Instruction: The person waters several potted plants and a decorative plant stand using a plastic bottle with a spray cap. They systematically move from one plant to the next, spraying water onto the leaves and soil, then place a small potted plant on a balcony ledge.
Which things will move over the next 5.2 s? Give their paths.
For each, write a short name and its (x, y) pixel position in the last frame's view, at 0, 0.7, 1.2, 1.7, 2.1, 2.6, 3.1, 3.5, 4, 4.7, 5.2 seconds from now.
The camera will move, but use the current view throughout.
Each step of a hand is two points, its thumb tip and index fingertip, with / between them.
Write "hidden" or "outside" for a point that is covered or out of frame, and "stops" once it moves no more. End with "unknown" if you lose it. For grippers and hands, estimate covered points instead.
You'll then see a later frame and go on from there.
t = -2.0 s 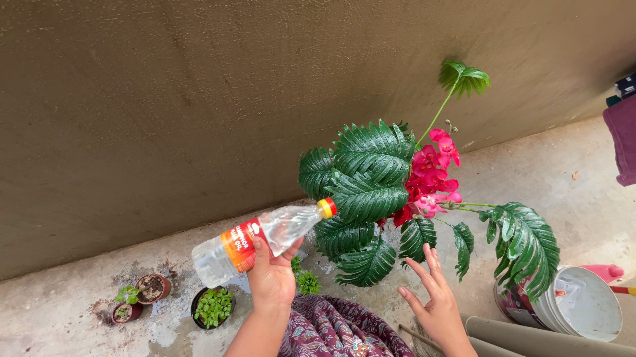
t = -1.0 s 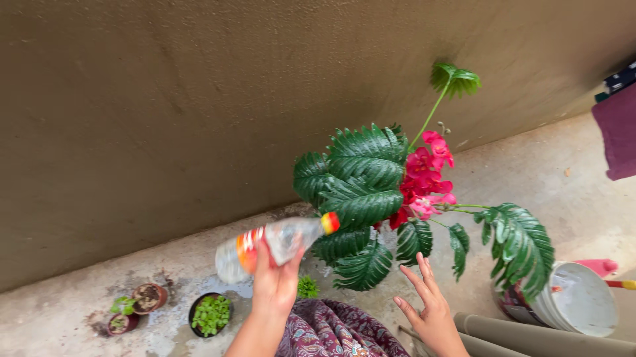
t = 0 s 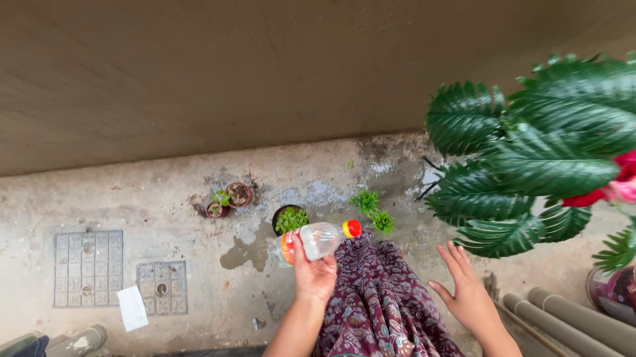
clear plastic bottle with red cap: (314, 242) (320, 266) (324, 252) (329, 257) (323, 250) (308, 194) (323, 191) (304, 206) (328, 238) (519, 281) outside
small spiky green plant in white pot: (382, 221) (382, 221) (371, 217) (376, 216) (379, 225) (419, 200) (455, 189) (442, 199) (534, 243) outside outside
left hand: (292, 237)/(308, 230) (308, 262)/(321, 257) (313, 253)/(324, 247) (318, 255)/(328, 250) (311, 248)/(322, 239) (303, 193)/(305, 180) (341, 192)/(326, 166) (299, 203)/(303, 185) (296, 238)/(316, 222) (491, 284)/(505, 254) (624, 236)/(630, 202)
right hand: (430, 284)/(440, 247) (378, 256)/(387, 241) (364, 226)/(384, 209) (377, 221)/(381, 215) (382, 234)/(390, 224) (428, 208)/(441, 189) (467, 201)/(487, 180) (459, 213)/(482, 193) (562, 263)/(591, 242) outside outside

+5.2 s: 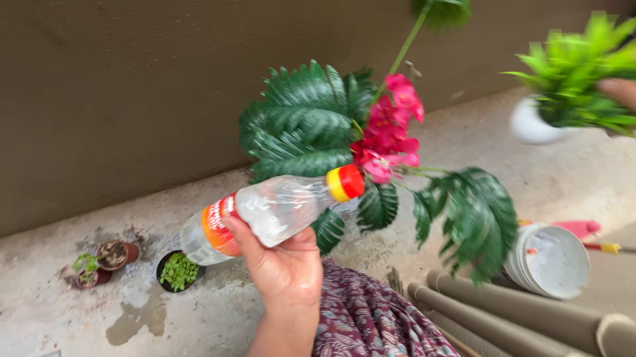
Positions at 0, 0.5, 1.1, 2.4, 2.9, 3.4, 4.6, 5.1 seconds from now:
clear plastic bottle with red cap: (263, 215) (291, 147) (299, 105) (258, 130) (248, 57) hidden hidden hidden
small spiky green plant in white pot: (568, 89) (554, 63) (556, 35) outside outside outside outside outside
left hand: (226, 222)/(250, 196) (263, 147)/(278, 128) (275, 106)/(285, 92) (251, 141)/(243, 93) (248, 51)/outside unknown
right hand: (562, 90)/(575, 79) (581, 58)/(587, 55) (578, 30)/(580, 21) unknown

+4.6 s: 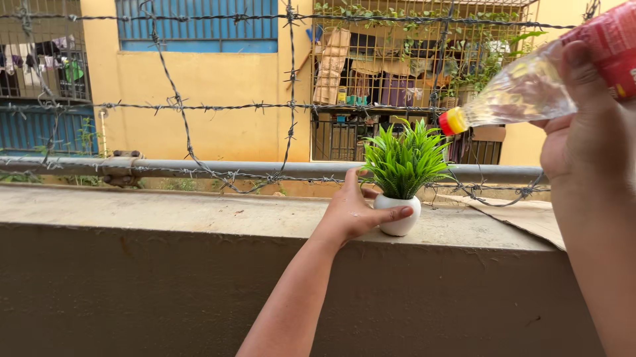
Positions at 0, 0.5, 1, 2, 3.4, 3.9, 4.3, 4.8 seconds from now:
clear plastic bottle with red cap: (566, 74) (577, 64) (633, 70) outside (631, 64) (626, 80) (622, 71) outside
left hand: (409, 216)/(365, 171) (402, 221)/(364, 172) (397, 222)/(373, 180) (395, 228)/(376, 174) (392, 227)/(370, 174) (392, 226)/(367, 173) (392, 226)/(376, 176) (394, 223)/(379, 175)
right hand: (577, 59)/(578, 43) (593, 47)/(601, 30) (615, 60)/outside outside outside (632, 63)/outside (626, 62)/outside outside

